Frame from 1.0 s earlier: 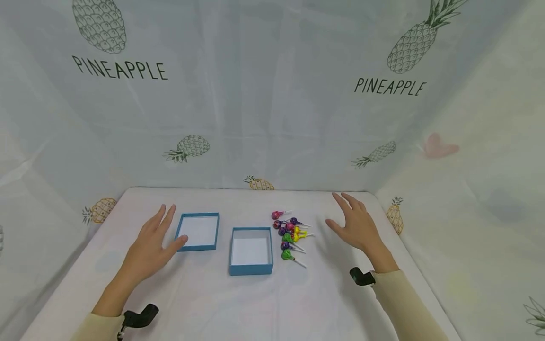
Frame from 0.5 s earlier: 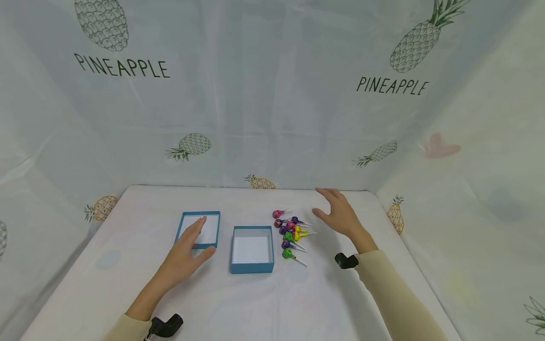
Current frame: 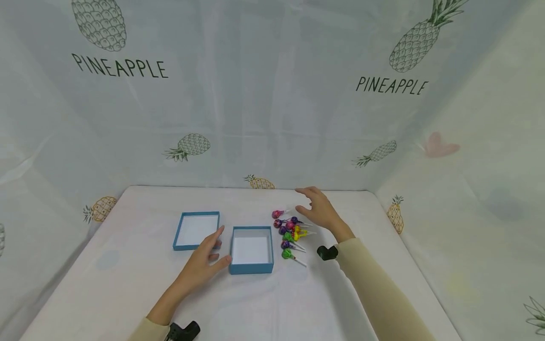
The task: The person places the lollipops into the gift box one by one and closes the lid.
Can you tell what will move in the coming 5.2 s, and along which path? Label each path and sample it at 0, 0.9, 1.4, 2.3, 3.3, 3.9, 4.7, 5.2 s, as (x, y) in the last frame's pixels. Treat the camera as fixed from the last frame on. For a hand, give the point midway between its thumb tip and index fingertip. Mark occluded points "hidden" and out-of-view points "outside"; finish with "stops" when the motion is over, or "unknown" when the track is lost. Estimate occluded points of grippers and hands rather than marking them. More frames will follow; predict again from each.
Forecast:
pink lollipop: (278, 214) (278, 214) (278, 214) (277, 205) (248, 221) (243, 231) (241, 239) (240, 239)
right hand: (297, 200) (279, 211) (278, 215) (277, 209) (247, 225) (242, 236) (240, 242) (239, 242)

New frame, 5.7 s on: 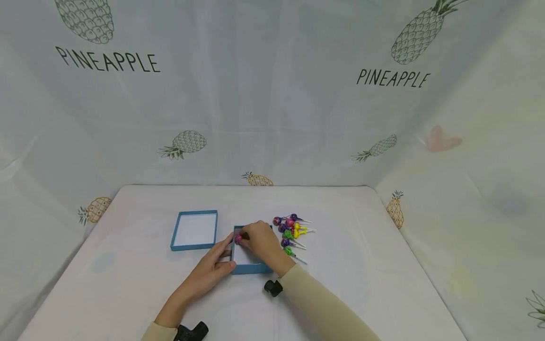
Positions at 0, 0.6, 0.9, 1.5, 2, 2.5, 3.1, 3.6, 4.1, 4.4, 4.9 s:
purple and red lollipop: (278, 221) (278, 221) (278, 221) (278, 221) (278, 221) (275, 211) (266, 209) (251, 222) (243, 235) (241, 239) (241, 242)
right hand: (238, 241) (259, 226) (278, 212) (278, 219) (279, 222) (276, 215) (266, 214) (251, 227) (244, 238) (241, 243) (239, 246)

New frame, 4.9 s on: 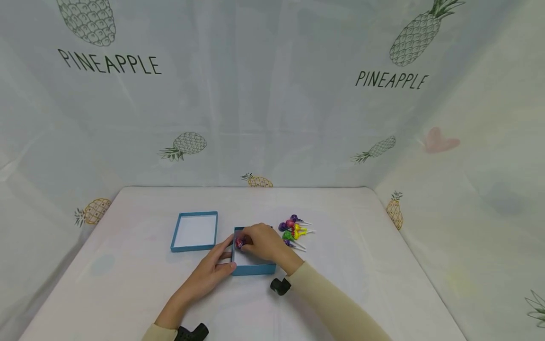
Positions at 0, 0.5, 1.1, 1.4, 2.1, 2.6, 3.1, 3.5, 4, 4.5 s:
purple lollipop: hidden hidden hidden hidden hidden (295, 218) (295, 218) (295, 218) (296, 215) (283, 208)
right hand: (239, 247) (237, 249) (237, 250) (237, 251) (266, 226) (298, 212) (298, 220) (296, 220) (298, 219) (283, 213)

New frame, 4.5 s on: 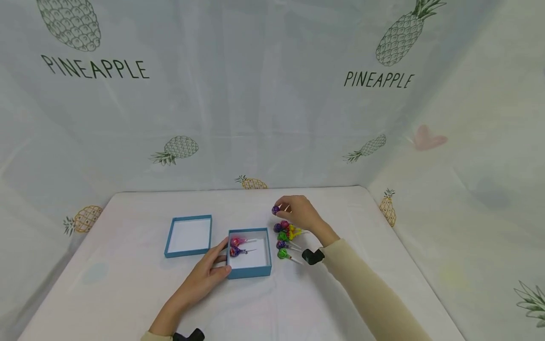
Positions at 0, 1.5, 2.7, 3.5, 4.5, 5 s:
purple lollipop: (276, 209) (235, 251) (234, 259) stops
right hand: (276, 214) (234, 256) (233, 263) (268, 225) (285, 226) (284, 223)

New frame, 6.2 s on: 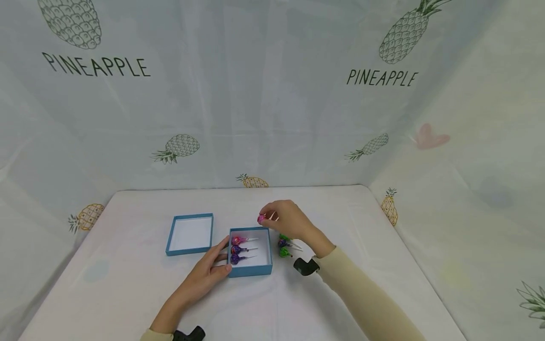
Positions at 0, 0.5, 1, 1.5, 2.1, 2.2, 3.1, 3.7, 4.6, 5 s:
pink lollipop: (261, 219) (251, 231) (241, 242) (236, 253) (236, 261) (235, 262) stops
right hand: (260, 223) (248, 235) (239, 246) (234, 257) (234, 265) (234, 266) (234, 269) (249, 245) (291, 219) (295, 225)

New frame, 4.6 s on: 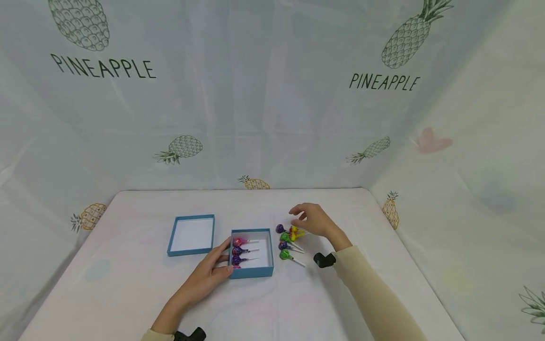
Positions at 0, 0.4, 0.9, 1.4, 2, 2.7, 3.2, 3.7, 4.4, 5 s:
yellow and red lollipop: (294, 229) (294, 229) (294, 228) (295, 227) (289, 219) (259, 224) (247, 235) (244, 242) stops
right hand: (292, 221) (296, 227) (295, 231) (296, 230) (289, 224) (258, 229) (246, 239) (242, 246) stops

